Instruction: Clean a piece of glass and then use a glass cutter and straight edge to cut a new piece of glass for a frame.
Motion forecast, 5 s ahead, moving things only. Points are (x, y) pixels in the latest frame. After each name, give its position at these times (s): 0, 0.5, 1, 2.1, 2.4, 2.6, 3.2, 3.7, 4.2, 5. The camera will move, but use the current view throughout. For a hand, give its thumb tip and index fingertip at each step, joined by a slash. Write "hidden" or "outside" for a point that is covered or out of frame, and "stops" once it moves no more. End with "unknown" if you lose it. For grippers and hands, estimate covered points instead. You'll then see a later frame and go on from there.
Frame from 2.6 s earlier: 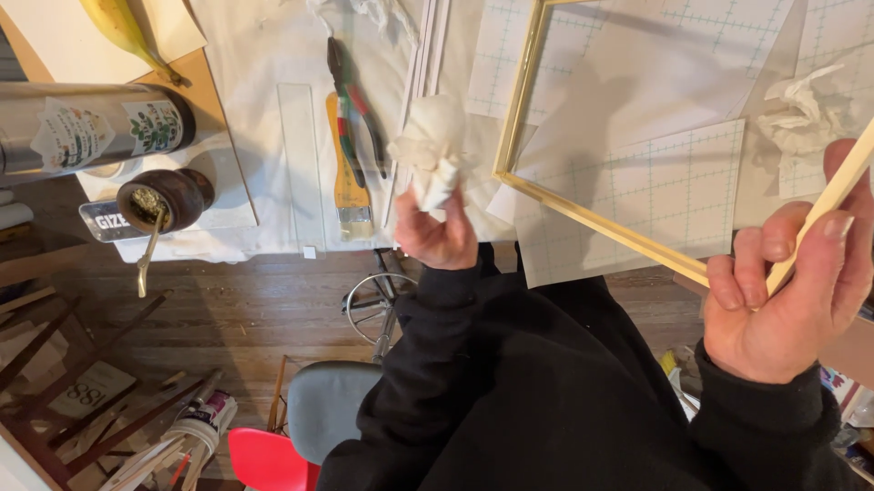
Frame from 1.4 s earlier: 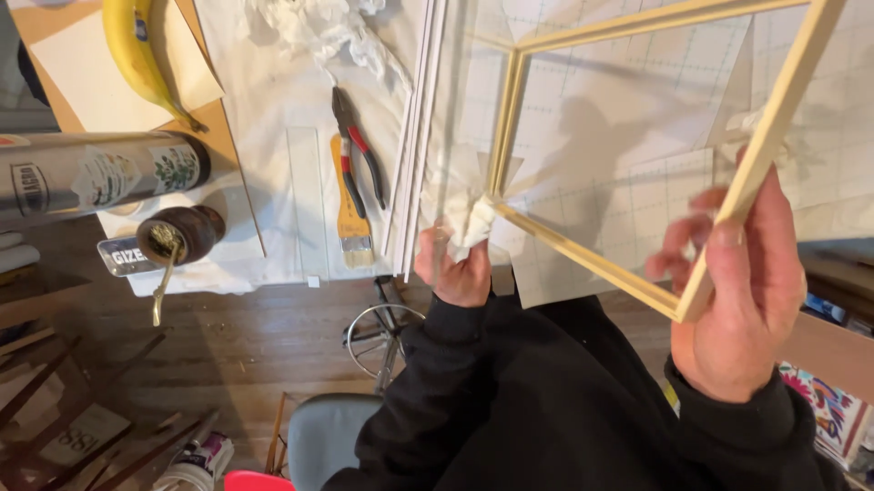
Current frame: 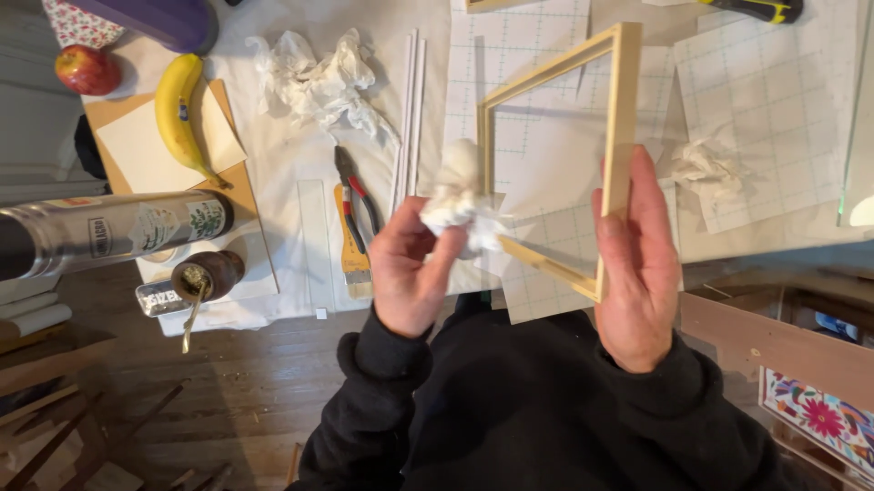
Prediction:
light wooden picture frame: (553, 164) (552, 169) (577, 174) (580, 159) (586, 157) (583, 157) (526, 172) stops
clear rectangular glass pane: (550, 164) (548, 169) (577, 174) (580, 159) (586, 157) (583, 157) (526, 172) stops
crumpled white paper towel: (462, 202) (554, 197) (489, 222) (453, 208) (454, 209) (454, 214) (425, 223) (497, 269) (592, 193) (624, 93)
left hand: (455, 223)/(454, 204) (548, 221)/(544, 192) (482, 223)/(482, 201) (445, 194)/(451, 186) (442, 196)/(448, 191) (436, 200)/(441, 195) (416, 218)/(418, 213) (504, 273)/(510, 263) (518, 280)/(482, 246) (515, 253)/(443, 211)
right hand: (614, 223)/(645, 155) (632, 219)/(629, 151) (701, 191)/(691, 152) (708, 156)/(695, 137) (707, 152)/(693, 133) (705, 156)/(694, 135) (621, 162)/(620, 148) (504, 287)/(491, 247) (603, 193)/(592, 175) (630, 97)/(619, 86)

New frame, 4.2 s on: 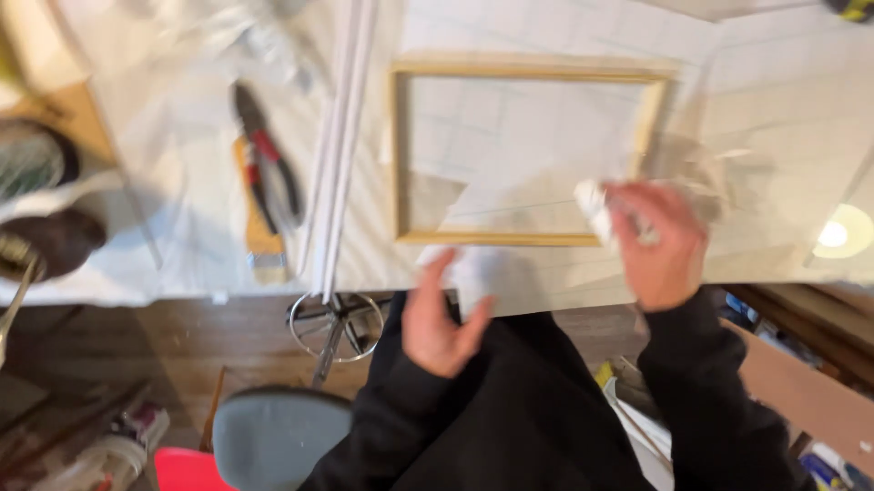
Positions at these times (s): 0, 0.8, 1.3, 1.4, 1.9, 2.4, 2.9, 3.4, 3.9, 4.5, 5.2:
crumpled white paper towel: (604, 211) (690, 78) (682, 89) (706, 77) (689, 91) (673, 87) (462, 93) (452, 91) (623, 110) (656, 248) (662, 252)
left hand: (487, 301)/(450, 252) (489, 253)/(405, 193) (492, 249)/(401, 192) (491, 249)/(400, 194) (492, 245)/(401, 193) (486, 247)/(393, 197) (489, 252)/(397, 194) (489, 251)/(398, 193) (493, 249)/(398, 195) (498, 243)/(408, 186) (495, 242)/(410, 187)
right hand: (617, 213)/(612, 190) (696, 87)/(688, 67) (685, 105)/(679, 93) (717, 79)/(715, 62) (692, 88)/(690, 68) (684, 100)/(665, 81) (477, 108)/(456, 92) (468, 101)/(449, 89) (636, 116)/(624, 90) (659, 256)/(663, 234) (650, 244)/(670, 225)

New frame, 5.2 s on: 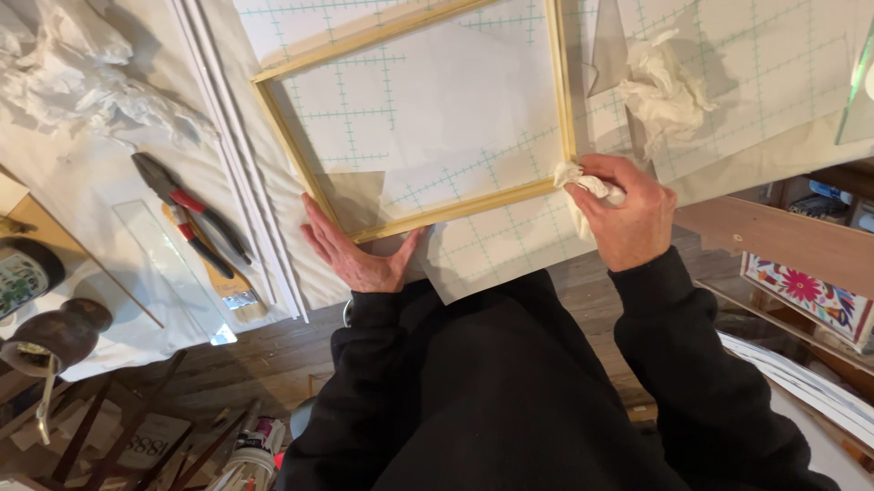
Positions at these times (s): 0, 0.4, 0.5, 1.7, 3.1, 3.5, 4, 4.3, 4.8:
crumpled white paper towel: (584, 191) (602, 189) (593, 160) (557, 16) (325, 72) (337, 72) (619, 40) outside outside
left hand: (424, 227)/(311, 203) (427, 227)/(313, 203) (427, 228)/(314, 203) (428, 227)/(313, 206) (429, 227)/(322, 198) (438, 225)/(327, 196) (446, 221)/(332, 198) stops
right hand: (570, 186)/(585, 160) (583, 176)/(597, 154) (577, 149)/(590, 129) (556, 2)/outside (301, 70)/(290, 55) (314, 73)/(308, 59) (623, 18)/outside outside outside

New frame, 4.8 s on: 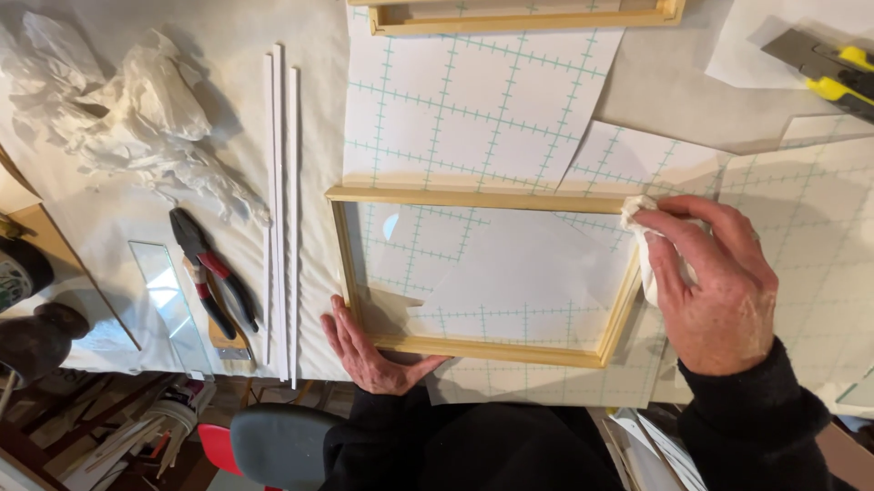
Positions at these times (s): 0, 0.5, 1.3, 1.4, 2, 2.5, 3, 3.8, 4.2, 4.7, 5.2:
light wooden picture frame: (485, 277) (485, 277) (485, 277) (485, 277) (485, 277) (485, 277) (485, 277) (485, 277) (485, 277) (503, 284) (509, 291)
clear rectangular glass pane: (485, 277) (485, 277) (485, 277) (485, 277) (485, 277) (485, 277) (485, 277) (485, 277) (485, 277) (503, 284) (509, 291)
crumpled white paper towel: (642, 239) (649, 238) (701, 252) (673, 257) (660, 250) (622, 446) (433, 471) (579, 420) (658, 341) (690, 331) (708, 364)
left hand: (451, 351)/(343, 307) (450, 350)/(342, 309) (451, 352)/(346, 310) (451, 352)/(346, 311) (440, 350)/(332, 315) (372, 390)/(313, 376) outside/(422, 430) (454, 436)/(443, 403) (401, 360)/(350, 320) (407, 357)/(355, 309) (398, 342)/(354, 299)
right hand: (654, 239)/(647, 215) (658, 238)/(651, 214) (701, 244)/(696, 224) (680, 244)/(671, 219) (668, 244)/(667, 225) (634, 429)/(642, 417) outside/(434, 467) (597, 444)/(603, 409) (643, 352)/(668, 334) (696, 334)/(670, 303) (730, 373)/(716, 333)

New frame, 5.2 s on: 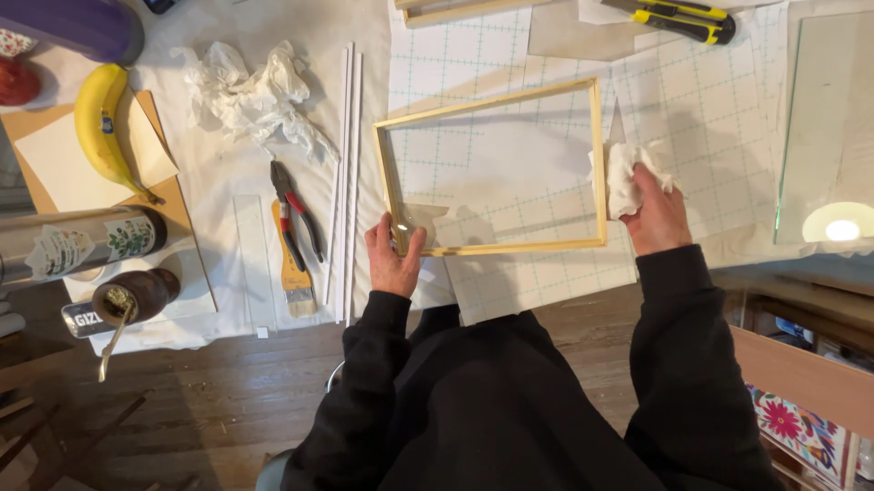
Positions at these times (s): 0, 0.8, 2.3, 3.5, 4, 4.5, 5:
light wooden picture frame: (494, 170) (496, 175) (494, 187) (467, 190) (448, 184) (486, 185) (500, 168)
clear rectangular glass pane: (494, 170) (496, 175) (494, 187) (464, 191) (445, 185) (481, 185) (478, 178)
crumpled white paper towel: (631, 177) (633, 180) (612, 179) (583, 185) (560, 186) (585, 184) (574, 166)
left hand: (423, 234)/(387, 213) (412, 234)/(393, 216) (405, 230)/(385, 212) (380, 240)/(352, 209) (418, 322)/(375, 262) (530, 353)/(496, 279) (717, 199)/(706, 188)
right hand: (640, 169)/(630, 159) (631, 173)/(627, 157) (620, 179)/(616, 165) (547, 201)/(546, 170) (509, 199)/(504, 173) (537, 189)/(527, 167) (524, 189)/(517, 172)

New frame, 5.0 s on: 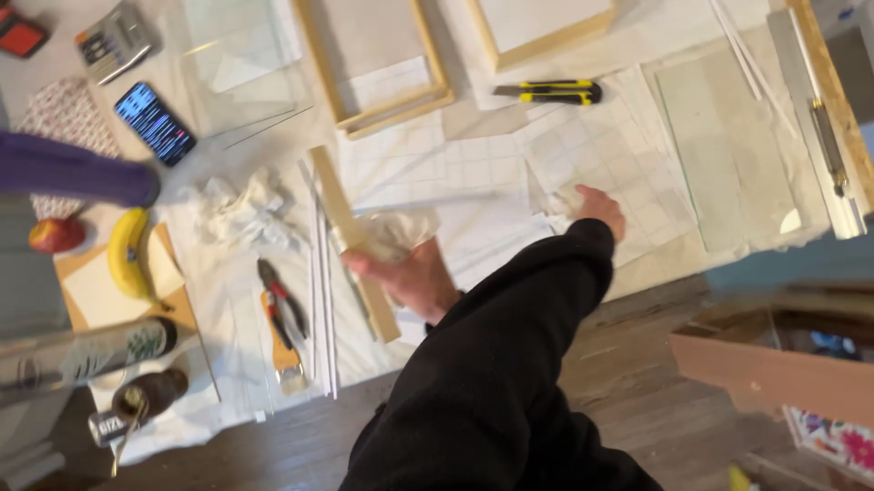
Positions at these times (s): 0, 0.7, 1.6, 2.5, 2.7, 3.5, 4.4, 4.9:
light wooden picture frame: (348, 245) (324, 253) (283, 282) (252, 287) (247, 285) (217, 310) (285, 276) (422, 184)
clear rectangular glass pane: (324, 262) (323, 253) (280, 285) (243, 293) (228, 297) (218, 311) (203, 339) (189, 371)
crumpled white paper towel: (393, 235) (387, 226) (329, 260) (302, 270) (287, 273) (260, 300) (349, 256) (528, 140)
crumpled white paper towel: (564, 207) hidden (171, 321) (267, 277) (257, 286) (218, 284) (194, 305) (91, 399)
left hand: (617, 224)/(610, 215) (646, 402)/(623, 309) (161, 344)/(167, 331) (205, 316)/(240, 289) (233, 315)/(234, 295) (224, 318)/(214, 332) (179, 325)/(173, 356) (74, 411)/(98, 397)
right hand: (348, 261)/(351, 248) (362, 254)/(363, 245) (314, 270)/(311, 250) (265, 294)/(257, 276) (254, 300)/(244, 277) (214, 333)/(213, 309) (320, 274)/(321, 258) (521, 146)/(523, 160)

